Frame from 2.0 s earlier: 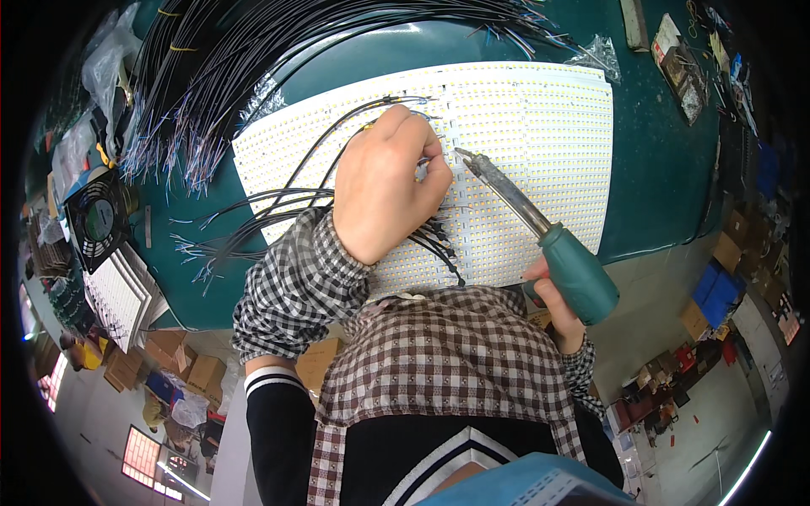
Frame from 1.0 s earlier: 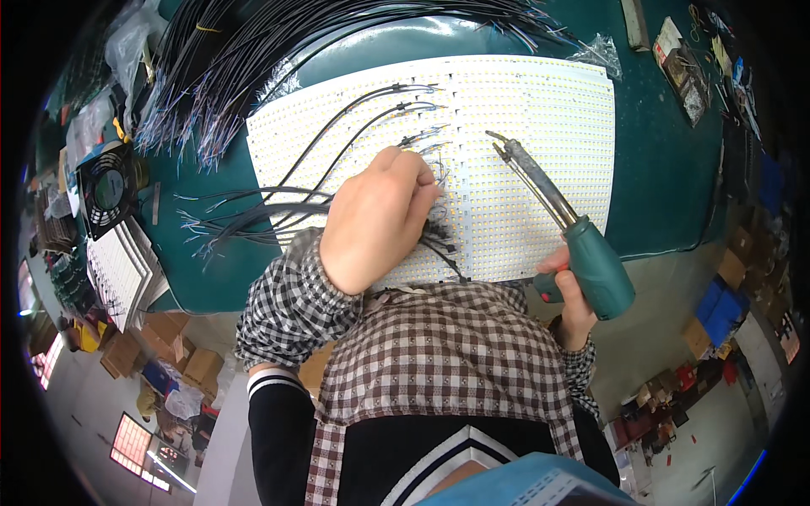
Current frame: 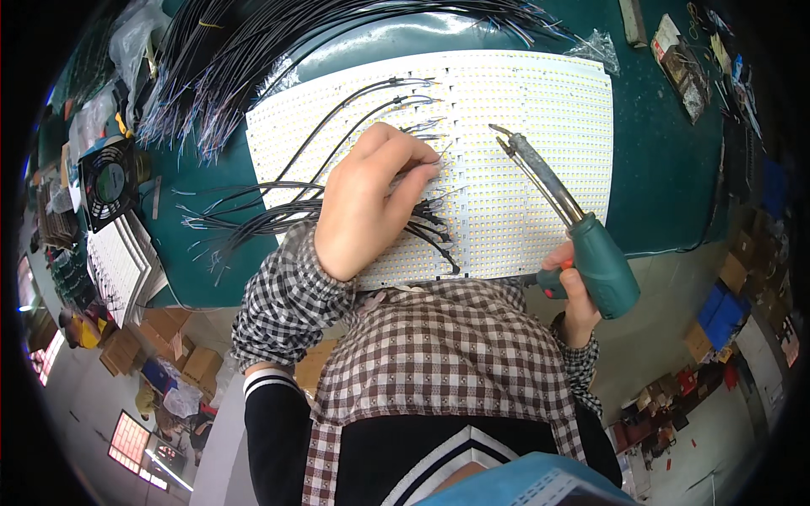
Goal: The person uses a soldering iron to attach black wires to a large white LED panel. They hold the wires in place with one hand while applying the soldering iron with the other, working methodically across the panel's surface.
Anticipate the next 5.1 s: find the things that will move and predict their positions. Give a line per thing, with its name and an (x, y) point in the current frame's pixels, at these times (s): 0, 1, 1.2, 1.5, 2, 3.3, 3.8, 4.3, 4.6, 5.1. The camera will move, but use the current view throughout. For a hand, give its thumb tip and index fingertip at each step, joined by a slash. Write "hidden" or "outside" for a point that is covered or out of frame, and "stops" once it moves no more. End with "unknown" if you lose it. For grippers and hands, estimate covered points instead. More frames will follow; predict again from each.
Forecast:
green soldering gun: (587, 234) (583, 240) (575, 244) (564, 250) (555, 247) (576, 239) (590, 246) (583, 251) (578, 253) (571, 256)
short black wire: (408, 170) (418, 160) (419, 160) (420, 162) (419, 161) (401, 118) stops
short black wire: hidden hidden hidden hidden hidden (403, 184) (422, 167) (414, 167) (420, 167) (423, 170)
left hand: (424, 174)/(425, 157) (438, 156)/(430, 154) (437, 156)/(431, 154) (433, 159)/(427, 155) (436, 157)/(427, 155) (415, 193)/(408, 181) (431, 167)/(427, 159) (437, 160)/(431, 155) (438, 160)/(434, 156) (437, 162)/(436, 159)
right hand: (558, 272)/(556, 241) (559, 278)/(559, 234) (544, 282)/(554, 240) (526, 284)/(548, 246) (517, 284)/(542, 244) (542, 276)/(550, 250) (564, 281)/(563, 246) (546, 287)/(565, 244) (536, 290)/(558, 248) (530, 295)/(547, 260)

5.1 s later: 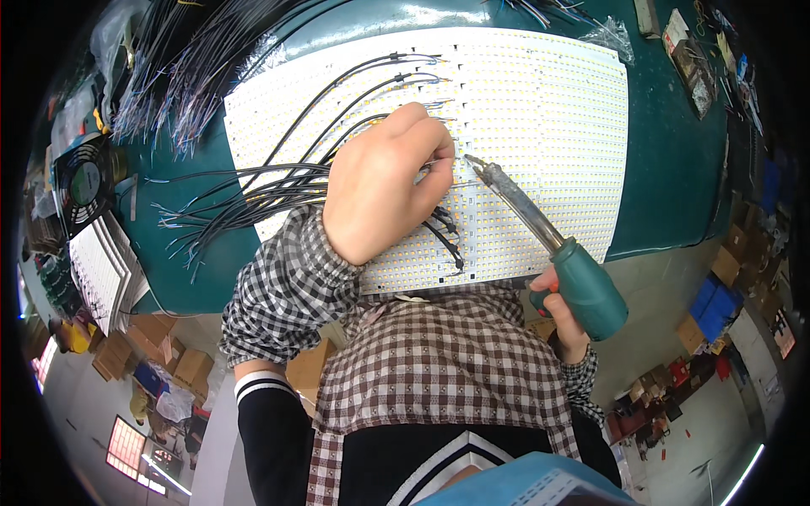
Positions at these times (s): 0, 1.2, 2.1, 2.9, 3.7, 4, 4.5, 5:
green soldering gun: (571, 258) (574, 258) (594, 253) (595, 252) (599, 252) (599, 252) (610, 248) (606, 246)
short black wire: (424, 168) (427, 164) (414, 152) (414, 152) (414, 152) (414, 152) (419, 145) (410, 137)
left hand: (437, 159)/(437, 156) (438, 153)/(438, 152) (458, 208)/(460, 160) (459, 206)/(463, 154) (454, 194)/(460, 152) (453, 197)/(464, 154) (433, 146)/(424, 137) (420, 143)/(415, 137)
right hand: (528, 297)/(546, 262) (530, 299)/(552, 254) (568, 292)/(563, 254) (567, 291)/(561, 255) (568, 291)/(565, 249) (570, 292)/(568, 245) (579, 290)/(576, 239) (574, 289)/(567, 239)

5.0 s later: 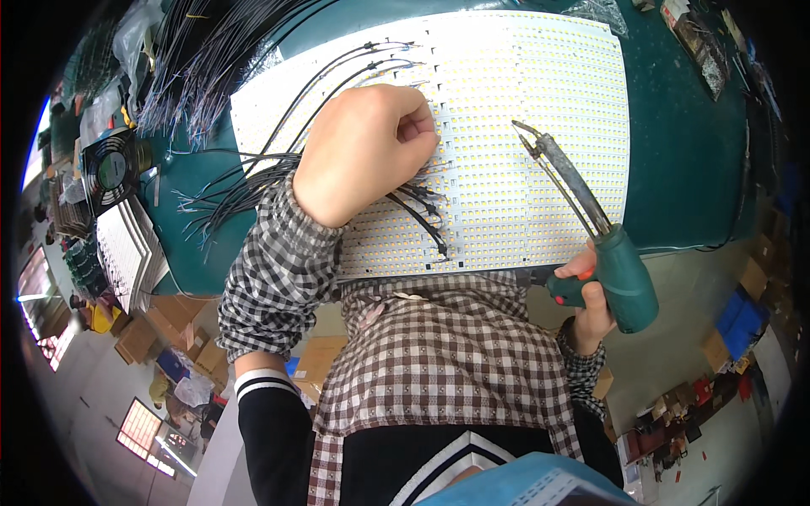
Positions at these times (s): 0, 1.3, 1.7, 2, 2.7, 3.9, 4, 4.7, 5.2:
green soldering gun: (615, 244) (617, 249) (616, 256) (614, 256) (600, 259) (583, 260) (582, 261) (588, 262) (580, 262)
short black wire: (408, 130) (400, 107) stops
short black wire: hidden (389, 180) (399, 167) (410, 151) (423, 163) (433, 171) stops
left hand: (423, 137)/(418, 132) (404, 179)/(404, 163) (417, 166)/(421, 149) (433, 154)/(431, 142) (440, 158)/(433, 158) (445, 158)/(440, 157) stops
right hand: (580, 288)/(576, 236) (585, 293)/(583, 237) (584, 300)/(587, 241) (581, 300)/(584, 243) (569, 301)/(575, 246) (535, 300)/(561, 256) stops

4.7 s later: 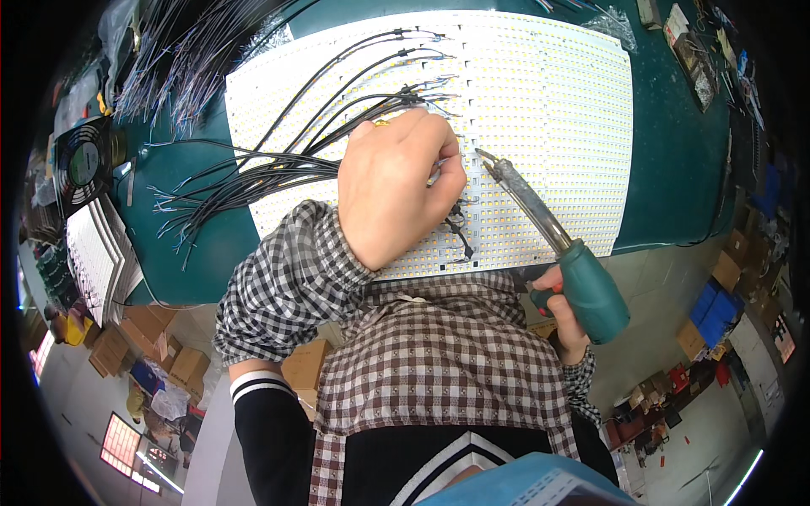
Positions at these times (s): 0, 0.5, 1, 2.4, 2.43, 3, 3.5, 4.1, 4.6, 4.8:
green soldering gun: (577, 259) (569, 260) (569, 260) (598, 259) (598, 257) (596, 257) (594, 263) (579, 269) (566, 267) (564, 266)
short black wire: (434, 171) (434, 169) (434, 169) (411, 134) stops
short black wire: hidden hidden hidden (414, 174) (413, 175) (407, 174) (414, 171) (428, 181) stops
left hand: (446, 158)/(442, 157) (447, 158)/(443, 156) (447, 157)/(444, 156) (411, 187)/(399, 178) (412, 189)/(401, 178) (421, 170)/(421, 161) (440, 168)/(434, 163) stops
right hand: (528, 301)/(552, 257) (524, 298)/(551, 254) (524, 298)/(553, 253) (570, 295)/(557, 276) (570, 295)/(556, 275) (571, 294)/(558, 270) (564, 301)/(568, 256) (532, 306)/(553, 265) (521, 305)/(547, 261) (522, 304)/(547, 260)

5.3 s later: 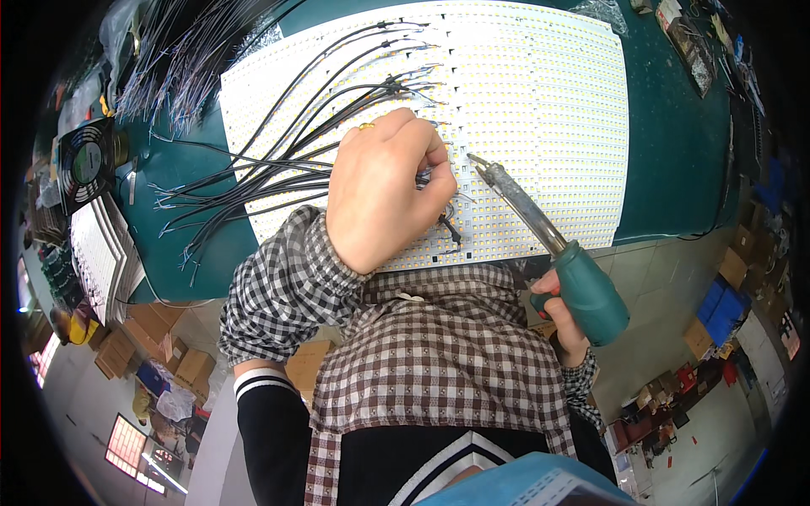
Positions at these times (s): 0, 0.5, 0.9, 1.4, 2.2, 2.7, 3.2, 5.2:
green soldering gun: (573, 261) (586, 258) (590, 256) (590, 253) (591, 251) (591, 254) (584, 260) (562, 265)
short black wire: (423, 177) (393, 135) stops
short black wire: hidden hidden hidden hidden (407, 188) (409, 181) (425, 188) hidden
left hand: (437, 167)/(430, 165) (408, 199)/(406, 189) (418, 202)/(428, 177) (407, 187)/(422, 169) (422, 184)/(427, 168) (431, 174)/(431, 163) (436, 181)/(432, 175) unknown
right hand: (527, 301)/(549, 258) (541, 297)/(558, 260) (565, 296)/(556, 269) (562, 293)/(560, 251) (561, 292)/(559, 249) (561, 296)/(560, 251) (554, 298)/(559, 254) (520, 302)/(543, 258)

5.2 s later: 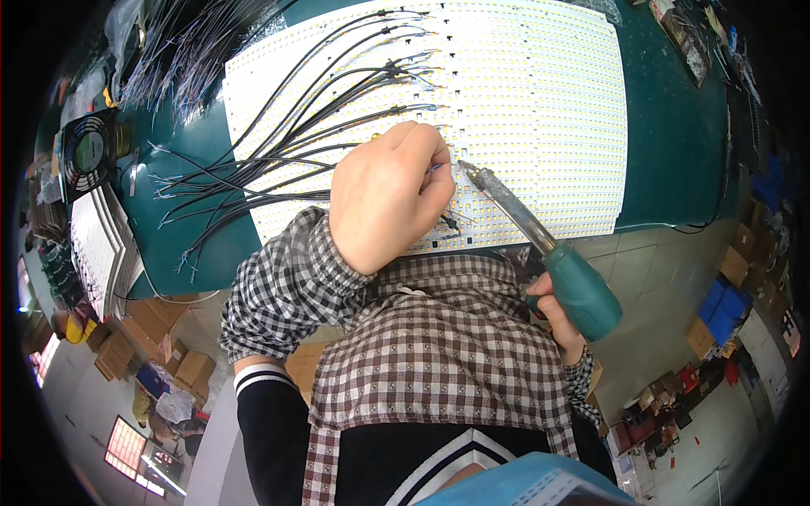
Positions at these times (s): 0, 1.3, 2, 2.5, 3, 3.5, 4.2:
green soldering gun: (563, 262) (569, 260) (586, 251) (590, 253) (590, 254) (588, 257) (566, 264)
short black wire: hidden (430, 170) (395, 136) (395, 136) (395, 136) hidden hidden
right hand: (521, 299)/(544, 255) (525, 298)/(548, 254) (557, 288)/(555, 270) (561, 290)/(556, 264) (562, 291)/(558, 263) (561, 294)/(558, 254) (522, 303)/(541, 264)

